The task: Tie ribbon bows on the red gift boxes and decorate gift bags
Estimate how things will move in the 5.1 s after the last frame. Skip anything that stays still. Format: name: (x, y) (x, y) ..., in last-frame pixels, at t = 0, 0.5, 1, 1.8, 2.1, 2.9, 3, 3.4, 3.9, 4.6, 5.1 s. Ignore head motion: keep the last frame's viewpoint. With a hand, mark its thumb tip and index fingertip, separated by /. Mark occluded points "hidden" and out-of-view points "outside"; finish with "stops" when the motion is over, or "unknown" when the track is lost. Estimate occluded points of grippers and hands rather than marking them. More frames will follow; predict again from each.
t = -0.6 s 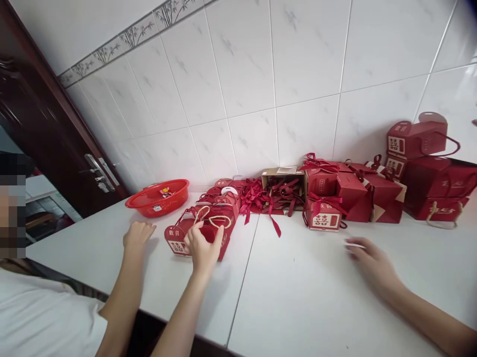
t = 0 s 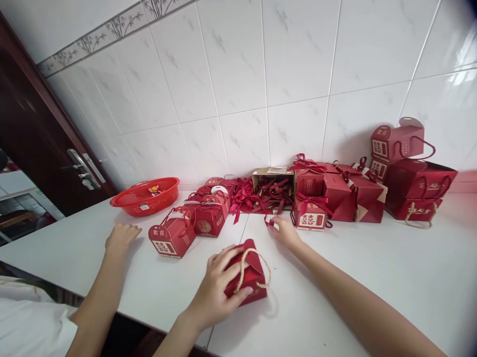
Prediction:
red gift box with gold rope handles: (246, 275) (280, 253) (276, 254) (275, 256) (275, 255) (277, 245) (277, 245) (284, 248) (292, 251) stops
red satin ribbon: (269, 220) (294, 239) (342, 276) (335, 272) (332, 275) (311, 268) (306, 262) (337, 219) (318, 256) (320, 257) (321, 260)
left hand: (246, 284)/(249, 262) (278, 243)/(278, 235) (274, 247)/(273, 234) (280, 239)/(286, 238) (279, 242)/(282, 242) (278, 199)/(278, 205) (278, 208)/(273, 208) (275, 234)/(277, 229) (279, 225)/(280, 228) (280, 225)/(284, 220) (280, 226)/(286, 219)

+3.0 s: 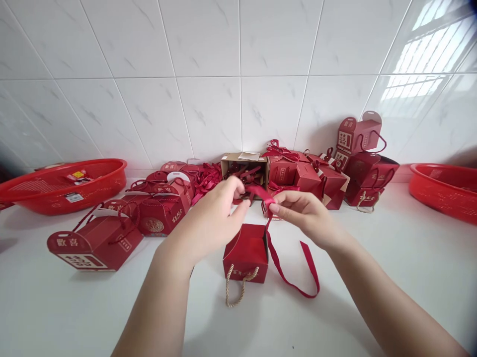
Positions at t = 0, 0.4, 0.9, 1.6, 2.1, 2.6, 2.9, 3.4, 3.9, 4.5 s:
red gift box with gold rope handles: (246, 254) (254, 254) (263, 258) (264, 260) (265, 262) (267, 266) (269, 269) (271, 276) (266, 331) (266, 331)
red satin ribbon: (277, 266) (318, 216) (290, 254) (291, 254) (291, 256) (294, 259) (298, 257) (272, 248) (266, 294) (266, 308)
left hand: (249, 204)/(242, 204) (244, 235)/(246, 228) (248, 223)/(250, 226) (250, 224)/(254, 216) (250, 224)/(257, 215) (253, 228)/(256, 229) (243, 245)/(245, 244) (237, 229)/(231, 238) (239, 289)/(229, 299) (207, 305)/(208, 332)
right hand: (270, 206)/(271, 212) (356, 176)/(354, 176) (261, 214)/(269, 225) (262, 225)/(268, 232) (257, 225)/(266, 232) (260, 228)/(262, 236) (261, 215)/(260, 225) (294, 247)/(284, 250) (289, 283)/(290, 275) (317, 288)/(315, 305)

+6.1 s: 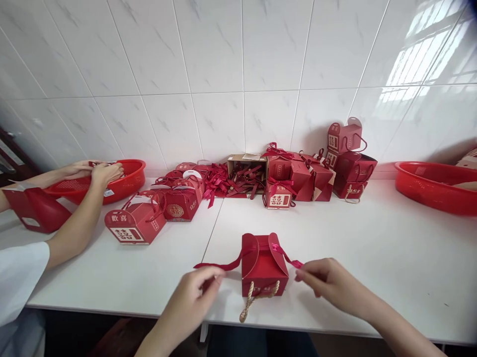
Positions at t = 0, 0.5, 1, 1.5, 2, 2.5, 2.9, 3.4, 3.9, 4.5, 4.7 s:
red satin ribbon: (265, 248) (264, 245) (264, 245) (266, 251) (272, 251) (271, 206) (263, 218) (261, 246) (262, 246) (261, 254) (260, 256)
left hand: (220, 273)/(224, 277) (223, 254)/(225, 238) (198, 236)/(200, 228) (231, 191)/(230, 185) (258, 181)/(261, 184) (270, 207)/(261, 190) (255, 204)/(256, 192) (191, 246)/(194, 230) (241, 248)/(237, 240) (241, 248)/(222, 265) (234, 251)/(222, 270)
right hand: (297, 262)/(305, 283) (314, 248)/(307, 246) (323, 239)/(318, 236) (314, 190)/(302, 196) (290, 172)/(285, 187) (275, 204)/(267, 211) (280, 215)/(259, 217) (327, 236)/(331, 246) (280, 238)/(284, 247) (280, 248)/(299, 254) (295, 257)/(310, 261)

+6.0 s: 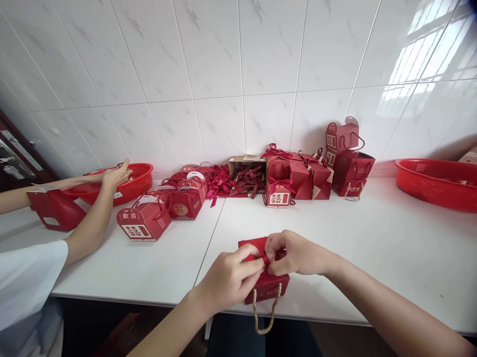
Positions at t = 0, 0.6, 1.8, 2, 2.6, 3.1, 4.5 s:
red gift box with gold rope handles: (265, 272) (261, 271) (261, 272) (260, 269) (257, 268) (279, 182) (284, 176)
red satin ribbon: (265, 259) (259, 255) (259, 250) (258, 251) (254, 254) (280, 168) (283, 163)
left hand: (254, 267)/(263, 273) (235, 254)/(241, 259) (248, 245)/(235, 260) (246, 246)/(233, 261) (230, 245)/(238, 259) (233, 216)/(232, 207) (272, 192)/(266, 183)
right hand: (274, 272)/(277, 268) (281, 255)/(283, 256) (271, 238)/(273, 255) (273, 244)/(272, 257) (269, 296)/(268, 233) (280, 192)/(285, 165) (287, 171)/(286, 165)

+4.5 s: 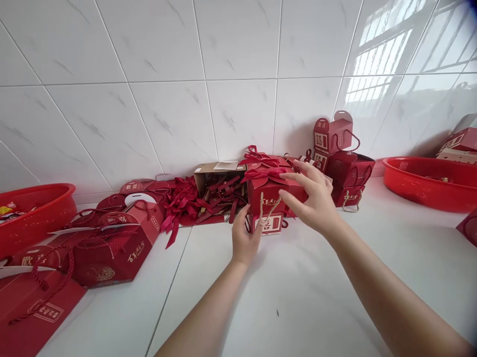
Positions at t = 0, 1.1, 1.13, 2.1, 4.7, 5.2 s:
red satin ribbon: (174, 230) (174, 230) (174, 230) (174, 230) (205, 352) outside
pinkish-red gift box with red cord handles: (31, 307) (31, 307) (31, 307) (31, 307) (31, 307) outside
left hand: (260, 220)/(250, 205) (199, 226)/(191, 217) (199, 225)/(191, 218) (190, 272)/(175, 261) outside outside
right hand: (282, 193)/(279, 182) (236, 275)/(225, 259) (235, 275)/(225, 259) (238, 280)/(231, 264) unknown

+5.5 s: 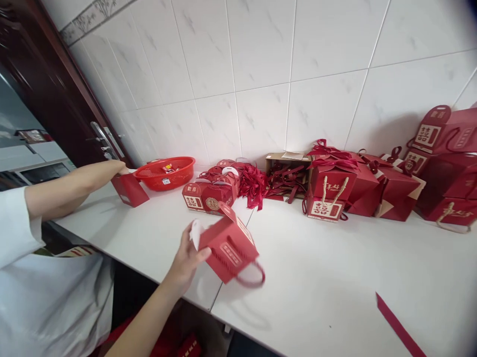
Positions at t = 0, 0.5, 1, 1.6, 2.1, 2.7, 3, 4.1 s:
red satin ribbon: (319, 280) (359, 308) (346, 309) (348, 315) (332, 315) (328, 275) (311, 291) (289, 256)
pinkish-red gift box with red cord handles: (227, 248) (282, 277) (282, 273) (289, 276) (285, 277) (276, 278) (277, 283) (284, 285)
left hand: (208, 244)/(197, 222) (266, 296)/(249, 226) (275, 258)/(279, 242) (285, 254)/(293, 249) (275, 224)/(280, 229) (254, 242)/(253, 239) (249, 238)/(250, 238) (218, 257)/(216, 262)

